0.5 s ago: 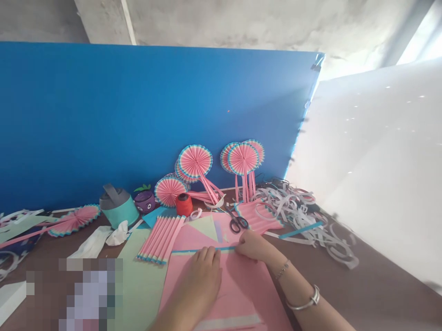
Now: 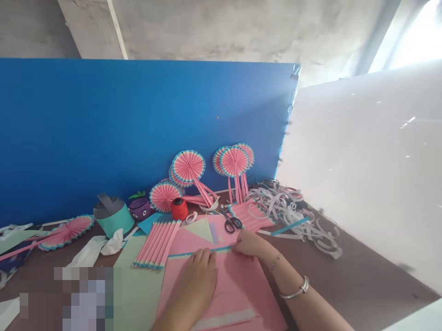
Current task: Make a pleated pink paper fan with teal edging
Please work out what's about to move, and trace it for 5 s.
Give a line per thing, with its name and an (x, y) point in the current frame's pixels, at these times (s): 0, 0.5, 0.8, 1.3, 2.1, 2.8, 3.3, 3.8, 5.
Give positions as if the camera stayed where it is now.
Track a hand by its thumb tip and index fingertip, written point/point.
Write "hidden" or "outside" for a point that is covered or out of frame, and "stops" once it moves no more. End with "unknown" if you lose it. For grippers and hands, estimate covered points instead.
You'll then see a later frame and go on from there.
pink paper sheet with teal edging: (206, 286) (207, 285) (207, 284) (210, 277) (208, 274) (205, 271) (204, 269) (234, 188) (293, 204)
white tape backing strip: (222, 319) (222, 319) (222, 319) (216, 311) (218, 307) (216, 300) (215, 300) (214, 196) hidden
plain pink paper sheet: (257, 291) (257, 291) (257, 291) (257, 291) (257, 291) (257, 291) (257, 291) (216, 267) (238, 280)
left hand: (213, 268)/(218, 256) (212, 269)/(223, 253) (212, 268)/(218, 263) (221, 243)/(219, 246) (216, 245)/(219, 248) (207, 237)/(212, 237) (208, 235)/(212, 231) (199, 228)/(194, 218) (224, 288)/(234, 262)
right hand: (237, 252)/(240, 255) (233, 251)/(242, 251) (233, 248)/(236, 252) (229, 242)/(228, 247) (232, 239)/(233, 246) (247, 214)/(245, 214) (221, 244)/(235, 247) (244, 214)/(243, 225) (264, 208)/(264, 204)

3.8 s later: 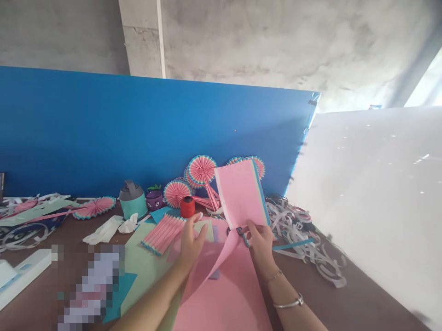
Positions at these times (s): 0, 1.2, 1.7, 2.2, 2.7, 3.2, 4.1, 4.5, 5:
pink paper sheet with teal edging: (241, 195) (297, 222) (230, 217) (219, 217) (227, 263) (222, 261) (208, 275) stops
white tape backing strip: (222, 198) hidden hidden (201, 207) (220, 226) (221, 229) (183, 252) stops
plain pink paper sheet: (214, 262) (232, 280) (238, 297) stops
left hand: (204, 225)/(201, 215) (218, 286)/(231, 265) (229, 250)/(225, 231) (204, 232)/(208, 229) (202, 249)/(206, 248) (201, 234)/(205, 224) (217, 237)/(222, 240) stops
right hand: (247, 220)/(245, 231) (268, 220)/(268, 216) (231, 232)/(233, 237) (252, 220)/(252, 215) (266, 213)/(245, 216) (239, 227)/(240, 231) (223, 238)/(218, 243) stops

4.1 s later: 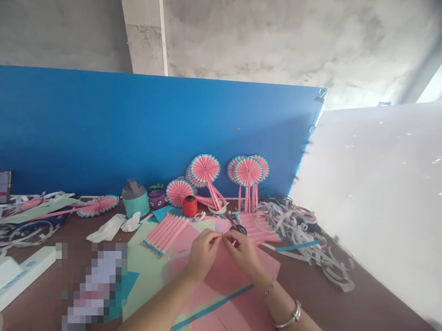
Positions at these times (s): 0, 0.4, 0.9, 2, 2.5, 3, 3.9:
pink paper sheet with teal edging: (211, 276) (211, 276) (211, 276) (215, 261) (222, 250) (228, 277) (224, 281)
white tape backing strip: (185, 252) (184, 252) (184, 252) (210, 224) (171, 206) (182, 194) (191, 204)
left hand: (219, 237)/(224, 240) (218, 238)/(224, 242) (218, 239)/(223, 241) (203, 222)/(204, 225) (143, 198)/(141, 198) (184, 192)/(183, 191) (210, 264)/(211, 268)
right hand: (226, 239)/(220, 243) (225, 240)/(219, 244) (226, 240)/(218, 242) (237, 229)/(235, 233) (249, 237)/(253, 241) (248, 250)/(246, 247) (248, 252)/(252, 250)

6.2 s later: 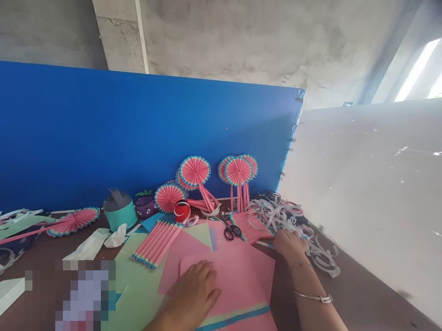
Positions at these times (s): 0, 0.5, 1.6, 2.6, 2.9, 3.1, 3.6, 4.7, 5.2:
pink paper sheet with teal edging: (222, 291) (227, 286) (219, 285) (221, 282) (221, 280) (220, 282) stops
teal paper strip: (290, 234) (232, 230) (198, 256) (200, 249) (199, 250) stops
left hand: (217, 290)/(218, 276) (220, 289)/(222, 274) (178, 240)/(180, 240) (193, 247)/(199, 250) (195, 245)/(198, 251) (195, 247)/(197, 252) (194, 248)/(195, 252) (190, 248)/(192, 255) (193, 251)/(198, 254)
right hand: (283, 241)/(277, 240) (235, 230)/(231, 227) (202, 243)/(194, 246) (203, 239)/(203, 248) (202, 244)/(201, 248) (201, 247)/(201, 250) stops

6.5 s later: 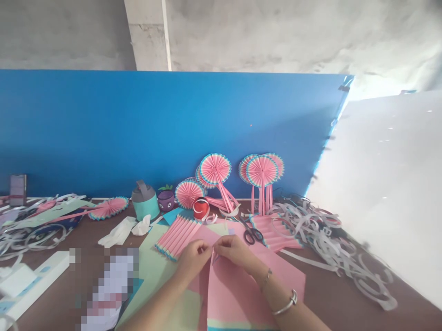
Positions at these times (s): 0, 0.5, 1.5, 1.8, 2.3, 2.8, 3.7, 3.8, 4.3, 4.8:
teal paper strip: (216, 253) (233, 247) (233, 242) (223, 247) (217, 253) (214, 251) (214, 256) stops
left hand: (209, 248)/(209, 256) (201, 250)/(203, 256) (200, 254)/(206, 258) (198, 257)/(208, 258) (202, 247)/(210, 249) (205, 249)/(205, 254) (202, 254)/(202, 259) stops
right hand: (216, 250)/(214, 253) (228, 229)/(225, 235) (233, 231)/(234, 252) (227, 244)/(231, 249) (222, 250)/(223, 256) (220, 248)/(221, 254) (223, 253)/(223, 258) stops

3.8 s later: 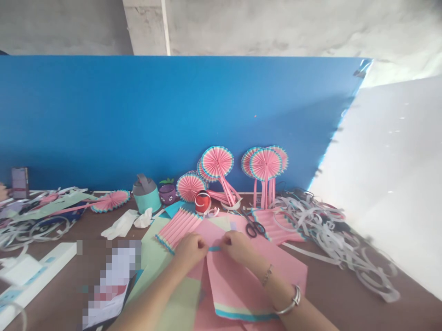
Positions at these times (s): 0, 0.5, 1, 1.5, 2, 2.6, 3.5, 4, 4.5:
left hand: (203, 246)/(204, 251) (202, 246)/(203, 251) (202, 246)/(204, 250) (199, 247)/(210, 245) (212, 277)/(219, 266) (215, 274)/(219, 266) (212, 271)/(216, 265) (211, 273)/(214, 269) (210, 271)/(215, 263)
right hand: (225, 245)/(225, 250) (225, 246)/(224, 249) (224, 246)/(222, 249) (226, 247)/(223, 248) (227, 247)/(226, 251) (219, 247)/(231, 252) (229, 245)/(229, 251) (222, 246)/(233, 250) (229, 249)/(234, 253)

